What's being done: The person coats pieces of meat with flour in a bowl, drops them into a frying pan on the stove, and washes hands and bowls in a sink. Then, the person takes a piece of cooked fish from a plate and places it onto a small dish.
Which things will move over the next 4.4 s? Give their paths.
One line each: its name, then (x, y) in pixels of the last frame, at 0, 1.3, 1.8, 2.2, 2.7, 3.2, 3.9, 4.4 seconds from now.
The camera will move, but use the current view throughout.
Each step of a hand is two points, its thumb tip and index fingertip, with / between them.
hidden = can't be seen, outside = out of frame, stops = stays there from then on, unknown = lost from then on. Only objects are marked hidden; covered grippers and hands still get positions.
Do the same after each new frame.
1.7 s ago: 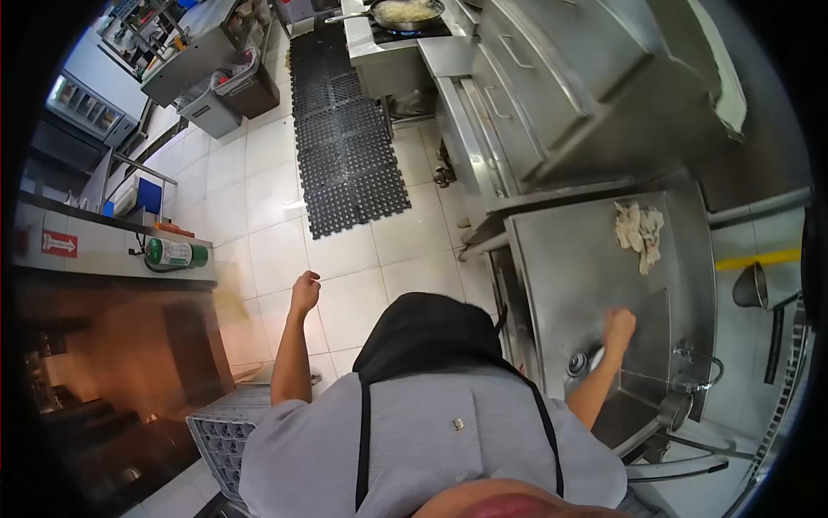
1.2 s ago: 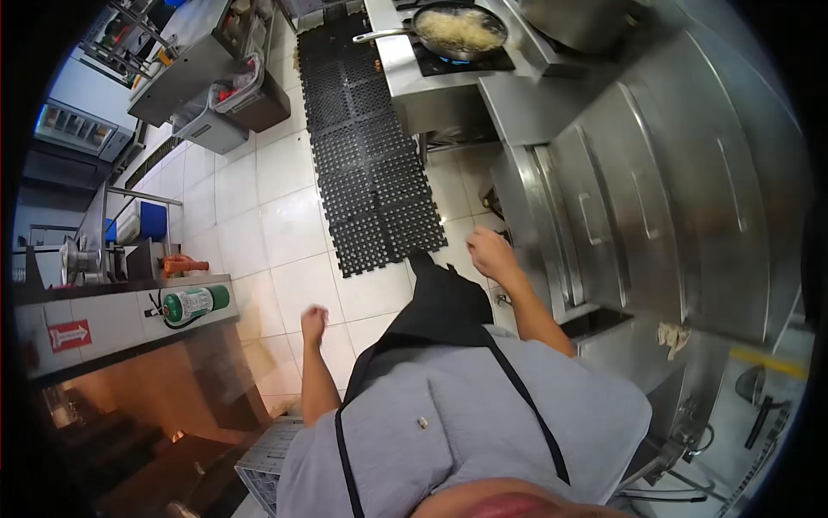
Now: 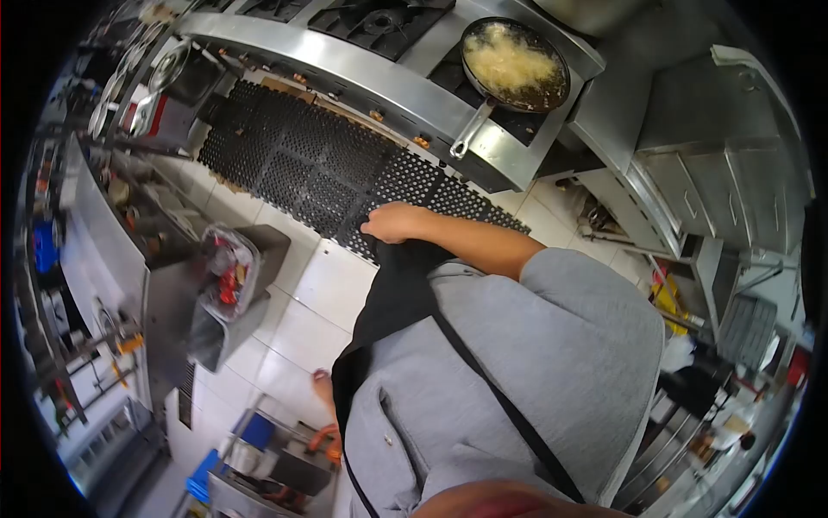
left hand: (312, 375)/(309, 371) (215, 203)/(217, 205) (219, 189)/(222, 189) (219, 223)/(223, 225) (210, 234)/(214, 234) (243, 311)/(248, 311) (233, 362)/(237, 360) (232, 326)/(235, 326)
right hand: (383, 234)/(376, 233) (368, 261)/(370, 262) (369, 227)/(369, 229) (344, 201)/(351, 200) (320, 174)/(328, 177) (242, 157)/(251, 153) unknown

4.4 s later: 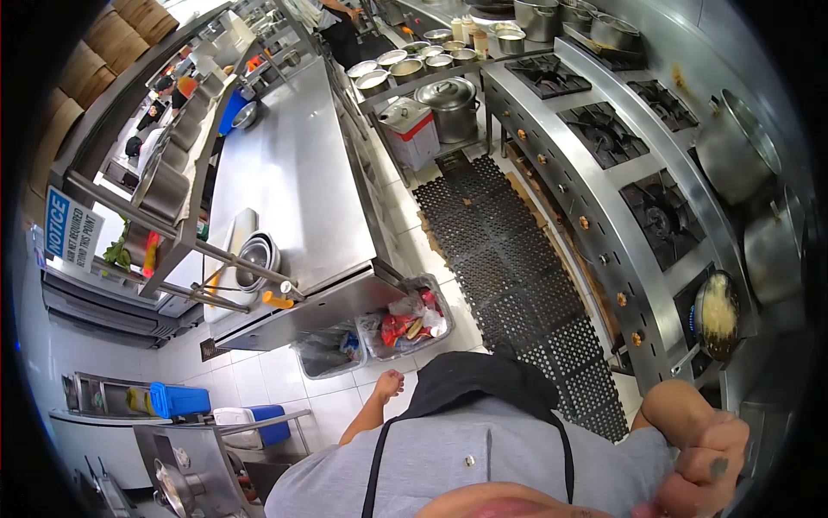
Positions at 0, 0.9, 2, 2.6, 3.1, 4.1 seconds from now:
left hand: (402, 376)/(404, 379) (413, 368)/(416, 370) (450, 318)/(446, 322) (476, 302)/(477, 306) (498, 306)/(486, 310) (493, 276)/(485, 274)
right hand: (636, 512)/(669, 498) (672, 490)/(706, 472) (534, 236)/(539, 238) (538, 322)/(545, 329) (533, 316)/(542, 316) (558, 205)/(568, 211)

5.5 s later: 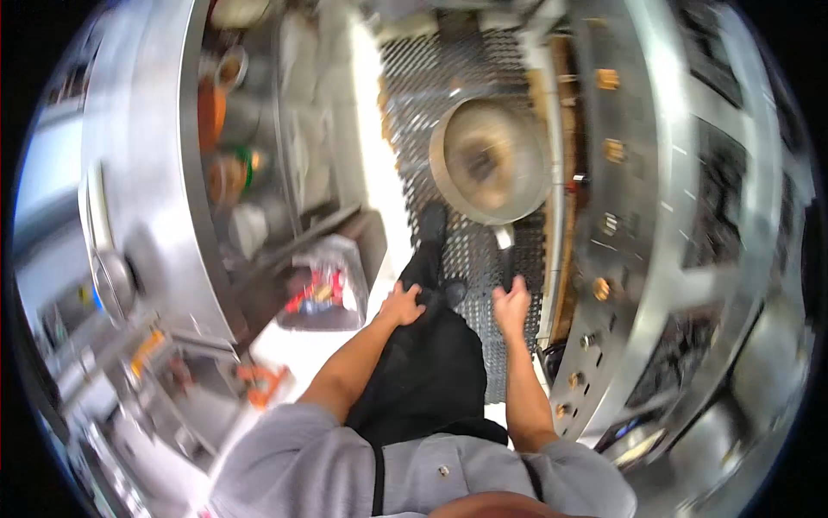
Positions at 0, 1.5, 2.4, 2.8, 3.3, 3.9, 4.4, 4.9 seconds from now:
empty metal frying pan with black handle: (489, 159) (770, 193) stops
left hand: (424, 308)/(415, 289) (428, 2)/(428, 7) outside outside (588, 6)/(582, 9) outside/(437, 4) outside outside
right hand: (499, 288)/(510, 288) (768, 151)/(773, 155) outside (625, 28)/(627, 30) (656, 70)/(657, 73) (649, 65)/(652, 68) (620, 45)/(616, 44) (634, 118)/(632, 122)

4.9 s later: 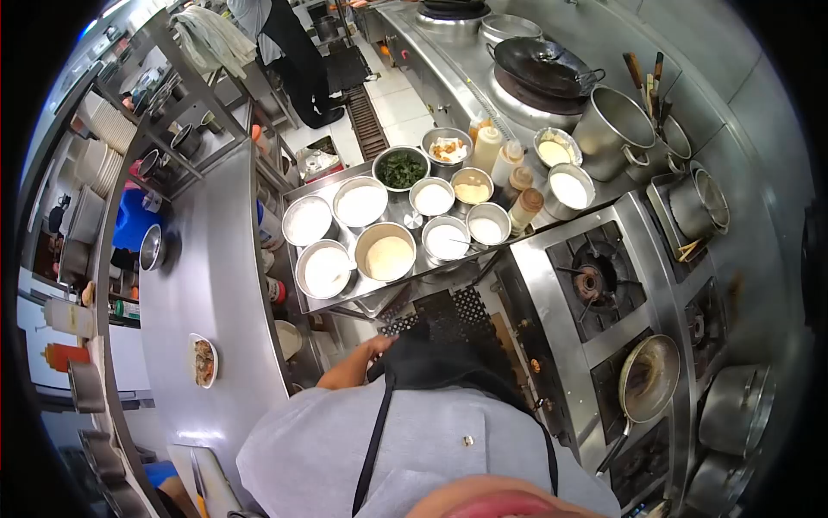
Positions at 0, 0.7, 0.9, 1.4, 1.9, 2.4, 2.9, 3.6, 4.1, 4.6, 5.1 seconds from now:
left hand: (398, 340)/(395, 348) (448, 337)/(446, 339) (456, 345)/(454, 346) (433, 366)/(416, 367) (455, 465)/(448, 464) outside outside outside outside (195, 497)/(197, 499) (134, 390)/(137, 390)
right hand: (545, 407)/(546, 404) (474, 409)/(477, 405) (484, 417)/(486, 414) (528, 424)/(532, 414) (493, 410)/(505, 408) outside outside outside outside (165, 492)/(169, 490) (143, 443)/(147, 441)

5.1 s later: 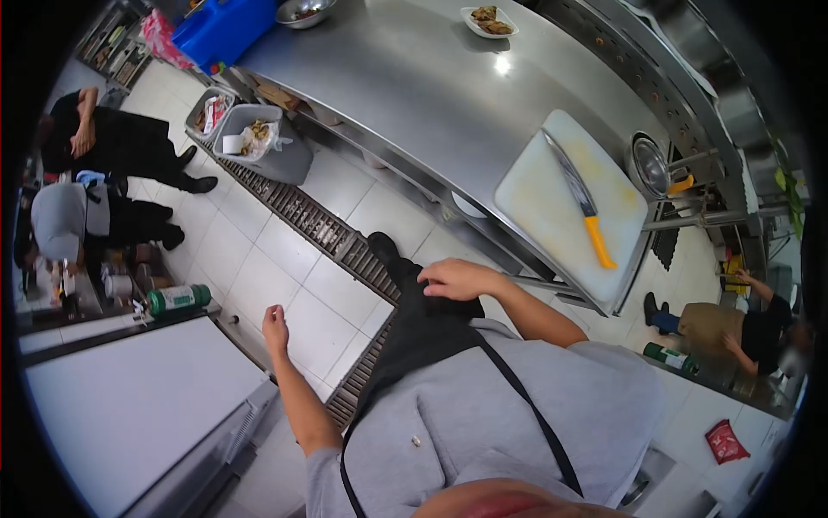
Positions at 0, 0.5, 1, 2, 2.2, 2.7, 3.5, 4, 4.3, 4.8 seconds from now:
left hand: (279, 306)/(281, 308) (310, 335)/(312, 338) (205, 266)/(209, 270) (146, 200)/(148, 205) (133, 167)/(135, 171) (132, 157)/(135, 161) (113, 173)/(115, 176) (118, 125)/(119, 126) (114, 119)/(115, 121) (100, 141)/(101, 143)
right hand: (429, 293)/(426, 283) (281, 96)/(283, 92) (183, 169)/(186, 165) (148, 111)/(152, 108) (135, 116)/(138, 115) (130, 118)/(134, 118) (105, 130)/(108, 129) (114, 104)/(118, 102) (115, 92)/(118, 90) (103, 108)/(104, 109)

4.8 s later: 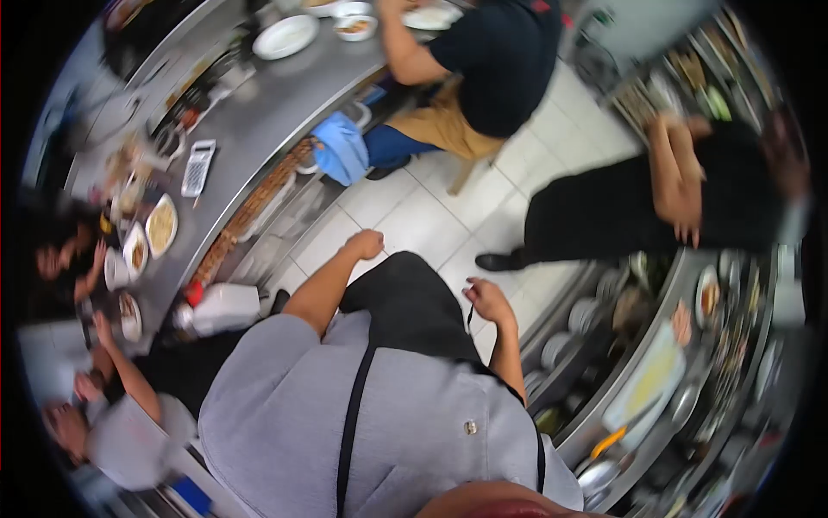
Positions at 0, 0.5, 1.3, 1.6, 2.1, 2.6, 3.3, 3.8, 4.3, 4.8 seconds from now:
large white plate of fried fish: outside outside outside outside outside outside (262, 118) stops
piece of fried fish: hidden hidden hidden hidden hidden outside (251, 101) (249, 100) (243, 98) (213, 103)
left hand: (381, 246)/(379, 244) (293, 227)/(293, 223) (219, 161)/(223, 166) (223, 127)/(229, 134) (222, 144)/(229, 146) (218, 161)/(225, 161) (230, 138)/(227, 137) (236, 112)/(221, 123) (236, 106)/(230, 117) (205, 117)/(211, 111)
right hand: (465, 291)/(469, 279) (324, 162)/(322, 153) outside outside outside (348, 3)/outside (289, 114)/(288, 111) (268, 81)/(276, 79) (258, 93)/(267, 89) (216, 95)/(227, 94)

